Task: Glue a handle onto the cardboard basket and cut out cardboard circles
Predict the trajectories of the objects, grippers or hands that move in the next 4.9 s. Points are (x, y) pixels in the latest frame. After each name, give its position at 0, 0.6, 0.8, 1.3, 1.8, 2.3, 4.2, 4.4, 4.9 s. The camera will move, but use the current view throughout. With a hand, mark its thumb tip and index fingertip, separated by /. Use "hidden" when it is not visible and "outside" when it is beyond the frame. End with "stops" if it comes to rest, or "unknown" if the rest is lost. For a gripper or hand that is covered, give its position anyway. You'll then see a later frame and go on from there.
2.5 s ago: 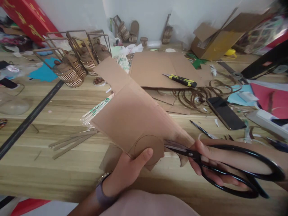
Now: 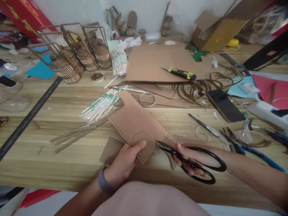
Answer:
black-handled scissors: (189, 161) (191, 157) (189, 156) (182, 154) (180, 155) (178, 157) (184, 153) (184, 153) (182, 155)
notched cardboard sheet: (136, 121) (133, 118) (133, 117) (127, 111) (120, 108) (121, 108) (122, 108) (122, 108) (125, 106)
left hand: (149, 141)/(149, 141) (145, 140)/(146, 139) (146, 141)/(148, 140) (145, 140)/(147, 141) (142, 141)/(142, 139) (140, 140)/(143, 138) (143, 141)/(147, 144) (142, 140)/(147, 144) (143, 139)/(148, 139)
right hand: (175, 142)/(178, 164) (177, 137)/(179, 163) (176, 138)/(177, 163) (173, 144)/(167, 159) (165, 151)/(170, 163) (164, 153)/(170, 163) (157, 156)/(170, 159) unknown

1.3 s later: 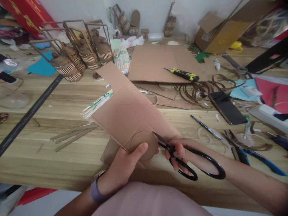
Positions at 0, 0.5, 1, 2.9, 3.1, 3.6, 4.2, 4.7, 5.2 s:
black-handled scissors: (185, 156) (184, 157) (182, 159) (188, 155) (188, 155) (188, 158) (193, 160) (196, 159) (195, 159)
notched cardboard sheet: (130, 111) (123, 108) (124, 108) (125, 108) (125, 108) (128, 106) (129, 102) (135, 107) (136, 111)
left hand: (148, 141)/(149, 142) (145, 142)/(144, 139) (143, 141)/(145, 139) (146, 142)/(150, 145) (145, 140)/(149, 145) (146, 140)/(150, 140) (148, 144)/(151, 140) (153, 147)/(157, 147) (155, 147)/(161, 149)
right hand: (177, 146)/(169, 161) (170, 152)/(172, 164) (169, 155)/(173, 165) (160, 158)/(173, 161) unknown

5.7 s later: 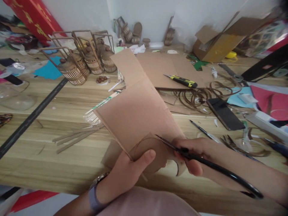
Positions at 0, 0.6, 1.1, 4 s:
black-handled scissors: (200, 160) (202, 156) (200, 161) (173, 149)
notched cardboard sheet: (139, 112) (143, 114) (143, 108) (157, 128)
smartphone: (225, 114) (225, 114) (225, 114) (240, 106)
left hand: (156, 150)/(158, 148) (158, 153)/(160, 150) (158, 154)/(159, 148) (138, 140)/(133, 136)
right hand: (172, 160)/(184, 166) (174, 163)/(188, 165) (171, 168)/(187, 167) (242, 99)/(232, 101)

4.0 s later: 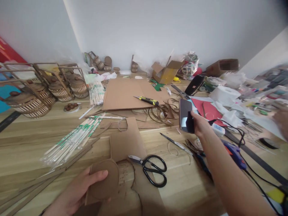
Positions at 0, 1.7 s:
smartphone: (187, 116) (179, 121)

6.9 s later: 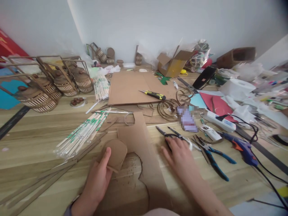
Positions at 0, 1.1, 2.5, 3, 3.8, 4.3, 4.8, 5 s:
notched cardboard sheet: (142, 149) (164, 87) (158, 87) stops
rounded cardboard piece with traced circle: (114, 154) (121, 163) hidden (134, 174) (134, 173) (133, 173) (136, 176) (135, 173)
small white strip: hidden (174, 137) (174, 137) (176, 132) (175, 119) (174, 110) hidden hidden
left hand: (112, 152)/(112, 146) (115, 163)/(118, 159) unknown
right hand: (162, 147)/(161, 140) (170, 91)/(166, 96) (147, 156)/(143, 158) (181, 134)/(178, 136) (179, 134)/(178, 135) (194, 125)/(191, 116) (181, 196)/(175, 195) (179, 185)/(168, 175)

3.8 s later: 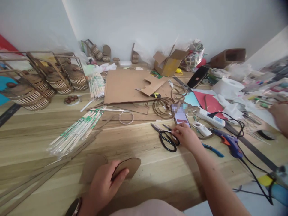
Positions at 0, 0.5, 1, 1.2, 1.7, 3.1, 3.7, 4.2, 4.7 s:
black-handled scissors: (166, 137) (166, 137) (166, 137) (166, 137) (164, 140) (166, 153) (164, 156) (153, 158) (156, 169)
rounded cardboard piece with traced circle: (127, 168) (127, 168) (129, 171) (128, 168) (127, 167) (127, 166) (128, 162) (133, 165) (131, 165)
small white strip: (169, 116) (168, 108) hidden hidden hidden hidden hidden hidden hidden
left hand: (125, 170)/(123, 165) (125, 168)/(123, 164) (125, 172)/(124, 172) (126, 172)/(125, 174) (126, 170)/(124, 173) (126, 169)/(120, 156) (132, 167)/(129, 152) (140, 165)/(141, 155) (137, 158)/(133, 150)
right hand: (172, 131)/(172, 131) (186, 121)/(183, 113) (172, 188)/(166, 188) (170, 178)/(160, 169) (171, 146)/(166, 139) (179, 207)/outside (159, 157)/(158, 147) (139, 162)/(148, 151) (146, 173)/(148, 158)

